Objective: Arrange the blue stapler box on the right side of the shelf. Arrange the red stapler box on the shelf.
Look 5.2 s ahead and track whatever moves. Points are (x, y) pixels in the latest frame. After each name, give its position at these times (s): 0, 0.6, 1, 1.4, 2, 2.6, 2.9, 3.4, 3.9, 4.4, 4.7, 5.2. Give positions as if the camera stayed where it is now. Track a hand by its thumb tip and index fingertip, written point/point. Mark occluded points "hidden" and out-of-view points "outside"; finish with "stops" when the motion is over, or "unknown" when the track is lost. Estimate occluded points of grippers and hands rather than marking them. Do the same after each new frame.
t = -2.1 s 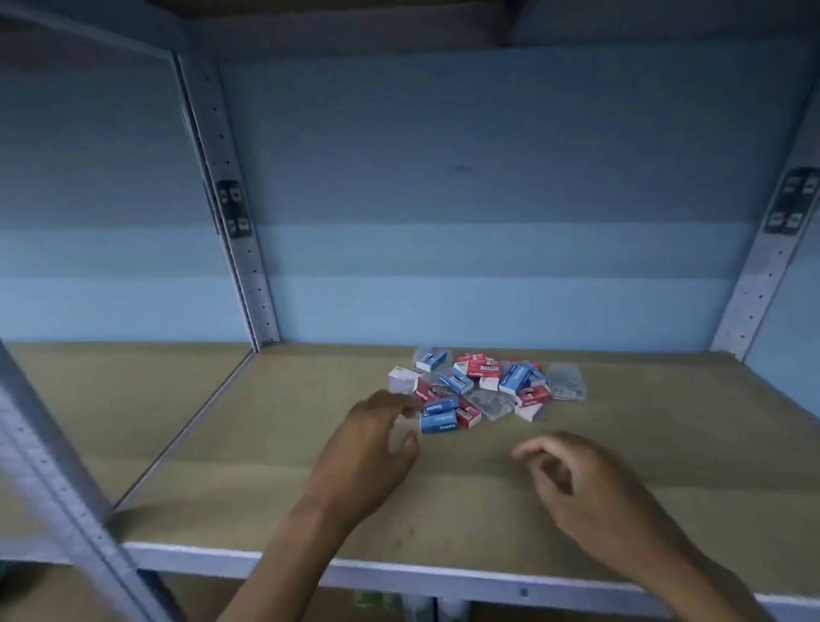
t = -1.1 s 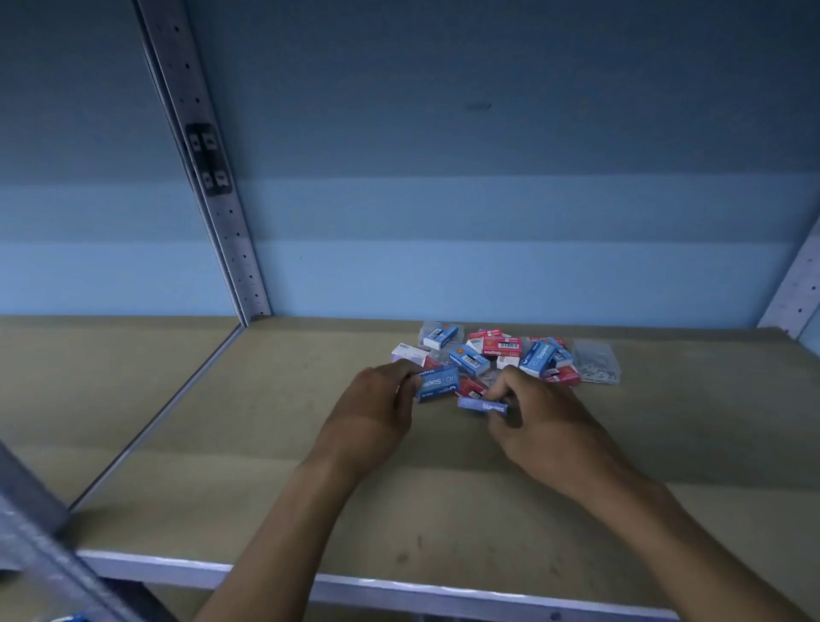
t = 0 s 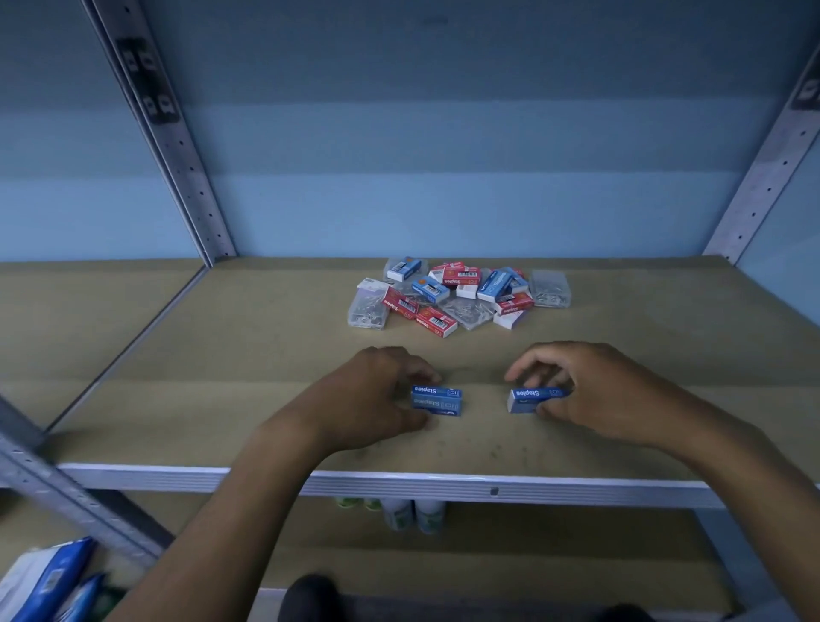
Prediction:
blue staple box: (437, 400) (467, 389) (455, 404) (462, 404) (599, 392) (814, 434) (819, 441) (656, 400) (718, 445) stops
blue staple box: (537, 399) (533, 399) (534, 399) (530, 400) (667, 393) outside outside (667, 391) (812, 444) stops
red staple box: (436, 321) (436, 321) (436, 321) (436, 321) (436, 321) (436, 321) (436, 321) (436, 321) (436, 321) (436, 321) (436, 321) (448, 348)
red staple box: (515, 303) (515, 303) (515, 303) (515, 303) (515, 303) (515, 303) (515, 303) (515, 303) (515, 303) (515, 303) (515, 303) (509, 318)
left hand: (430, 415)/(443, 377) (465, 385)/(467, 366) (432, 406)/(446, 376) (460, 401)/(462, 375) (570, 390)/(575, 374) (760, 426)/(770, 412) (757, 433)/(766, 419) (614, 395)/(625, 375) (504, 352)/(503, 320) (475, 360)/(457, 309) (476, 353)/(449, 303) (441, 354)/(448, 335)
right hand: (540, 408)/(509, 385) (546, 402)/(513, 387) (541, 401)/(513, 390) (532, 398)/(515, 388) (664, 392)/(653, 381) outside/(813, 413) outside/(813, 420) (673, 385)/(653, 373) (564, 334)/(552, 317) (530, 343)/(517, 293) (513, 336)/(491, 297) (512, 329)/(494, 311)

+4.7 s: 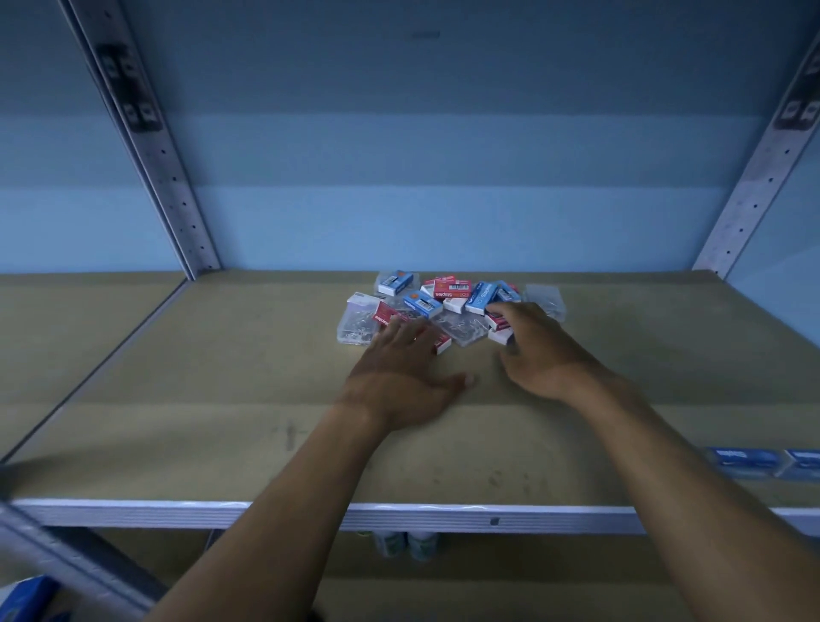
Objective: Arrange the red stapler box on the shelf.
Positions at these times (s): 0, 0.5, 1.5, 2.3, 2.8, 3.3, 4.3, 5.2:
red staple box: (441, 341) (440, 365) (443, 386) (449, 417) (448, 416) (449, 416) (450, 414) (531, 433)
red staple box: (497, 321) (503, 334) (517, 388) (518, 418) (520, 417) (528, 398) (517, 418) (612, 432)
left hand: (471, 371)/(442, 318) (434, 372)/(441, 352) (442, 366)/(425, 384) (456, 402)/(452, 411) (460, 423)/(470, 388) (449, 423)/(467, 389) (460, 419)/(468, 393) (544, 438)/(552, 428)
right hand: (508, 352)/(484, 312) (506, 346)/(488, 326) (521, 379)/(507, 373) (520, 419)/(503, 408) (526, 439)/(513, 402) (524, 412)/(504, 400) (516, 411)/(501, 392) (622, 432)/(608, 429)

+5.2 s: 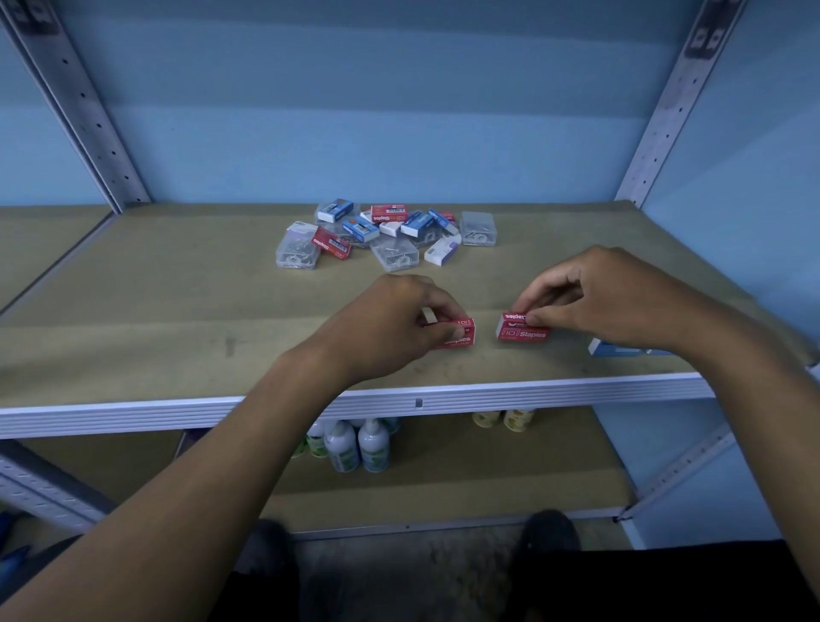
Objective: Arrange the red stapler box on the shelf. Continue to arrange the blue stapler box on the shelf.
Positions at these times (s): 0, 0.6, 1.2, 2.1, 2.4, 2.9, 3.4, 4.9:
red staple box: (455, 332) (491, 348) (487, 350) stops
red staple box: (523, 327) (554, 346) stops
blue staple box: (360, 230) (360, 230) (360, 230) (360, 230) (360, 230) (366, 233) (361, 226) (380, 317)
blue staple box: (418, 224) (418, 224) (418, 224) (418, 224) (418, 224) (413, 224) (417, 224) (459, 313)
left hand: (460, 327)/(468, 321) (502, 345)/(511, 339) (499, 333)/(496, 325) (397, 300)/(390, 273) (386, 258)/(363, 219) (380, 234)/(363, 211) (371, 231)/(353, 198) (394, 339)/(385, 306)
right hand: (526, 319)/(513, 317) (558, 336)/(543, 331) (552, 323)/(537, 316) (445, 296)/(428, 270) (416, 261)/(412, 215) (404, 231)/(404, 209) (404, 234)/(416, 204) (428, 271)/(465, 299)

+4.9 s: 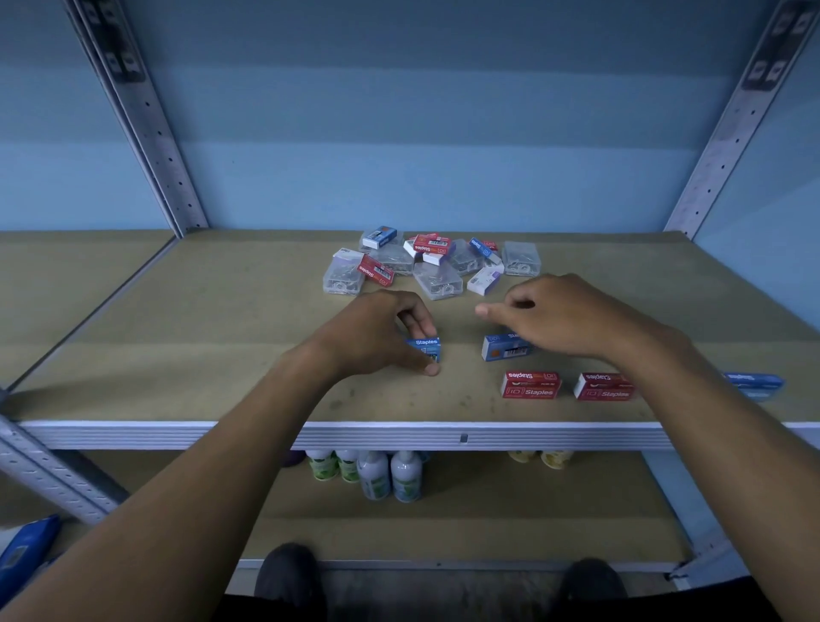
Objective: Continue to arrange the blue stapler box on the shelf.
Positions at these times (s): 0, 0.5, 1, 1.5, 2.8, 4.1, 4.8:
blue staple box: (425, 348) (414, 352) (420, 337) (419, 349) (417, 350) (547, 320) (660, 348)
blue staple box: (506, 346) (506, 346) (504, 350) (496, 326) (491, 350) (606, 325) (708, 347)
left hand: (439, 370)/(430, 336) (408, 328)/(407, 333) (422, 342)/(421, 333) (422, 356)/(420, 326) (414, 350)/(423, 337) (538, 321)/(544, 310) (654, 344)/(658, 335)
right hand: (476, 303)/(512, 332) (510, 302)/(515, 321) (503, 329)/(500, 327) (505, 322)/(484, 312) (489, 351)/(478, 339) (615, 329)/(599, 313) (720, 350)/(704, 333)

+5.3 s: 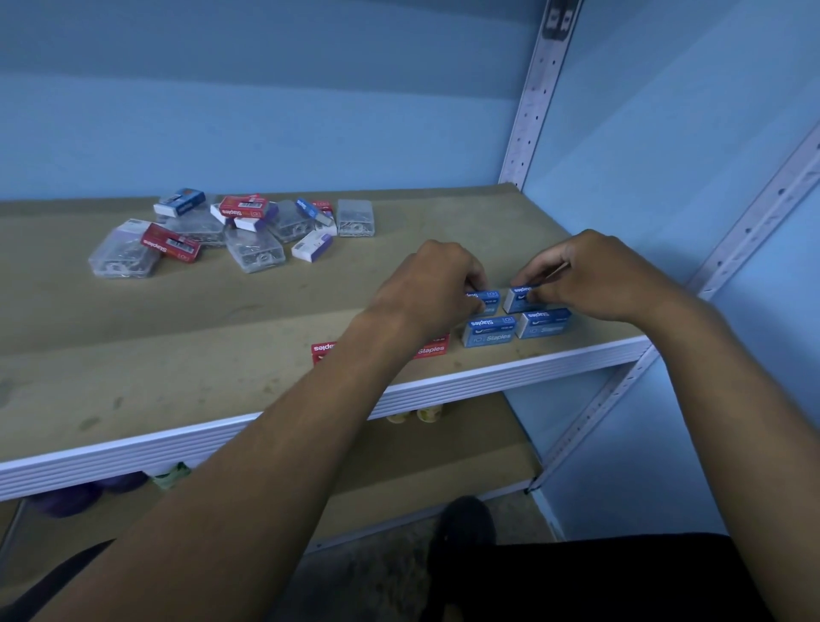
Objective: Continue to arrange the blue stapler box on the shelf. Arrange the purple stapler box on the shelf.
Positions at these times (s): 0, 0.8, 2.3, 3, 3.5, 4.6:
purple and white staple box: (252, 222) (252, 222) hidden (264, 236) (230, 298) (219, 315)
purple and white staple box: (313, 244) hidden (304, 249) (293, 263) (284, 289) (282, 306)
left hand: (480, 301)/(484, 290) (390, 265)/(377, 262) (280, 225)/(257, 207) (239, 226)/(239, 236) (208, 273)/(208, 292) (215, 325)/(221, 292)
right hand: (528, 299)/(514, 286) (477, 256)/(436, 248) (320, 264)/(290, 247) (305, 259)/(295, 261) (284, 274)/(268, 274) (294, 315)/(277, 298)

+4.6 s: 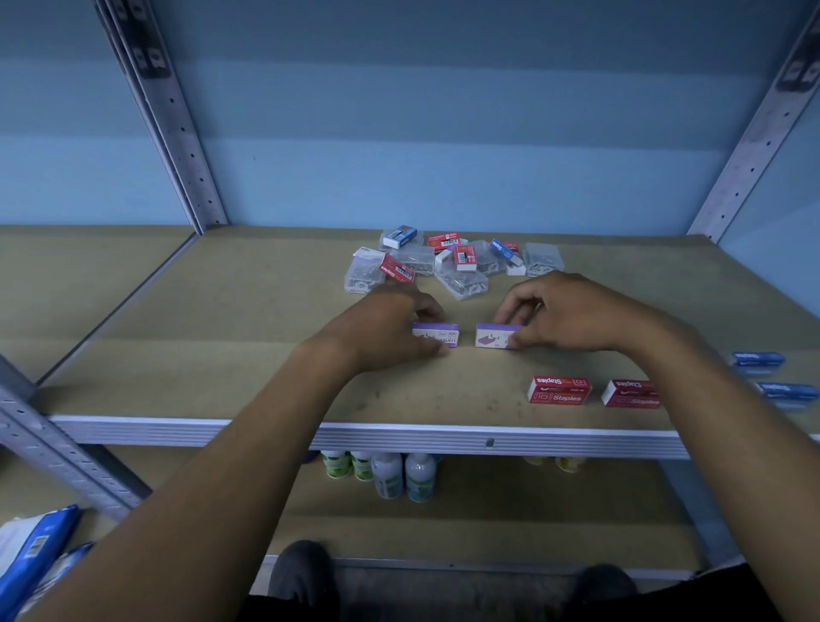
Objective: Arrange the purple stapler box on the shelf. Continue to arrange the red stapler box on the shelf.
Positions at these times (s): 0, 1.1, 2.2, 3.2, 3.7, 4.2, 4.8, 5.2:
purple and white staple box: (436, 335) (422, 337) (418, 362) (419, 381) stops
purple and white staple box: (497, 336) (504, 345) (498, 366) (488, 384) stops
red staple box: (464, 258) (464, 258) (464, 258) (464, 258) (464, 258) (464, 258) (472, 275) (470, 267)
left hand: (443, 344)/(444, 316) (415, 321)/(427, 306) (417, 365)/(429, 348) (419, 387)/(433, 372) (412, 332)/(413, 331) (402, 292)/(404, 253) (391, 283)/(404, 265) (404, 278)/(407, 269)
right hand: (507, 345)/(495, 328) (501, 310)/(481, 304) (493, 364)/(468, 353) (485, 386)/(467, 376) (489, 334)/(477, 329) (466, 290)/(467, 254) (464, 287)/(459, 273) (475, 272)/(476, 268)

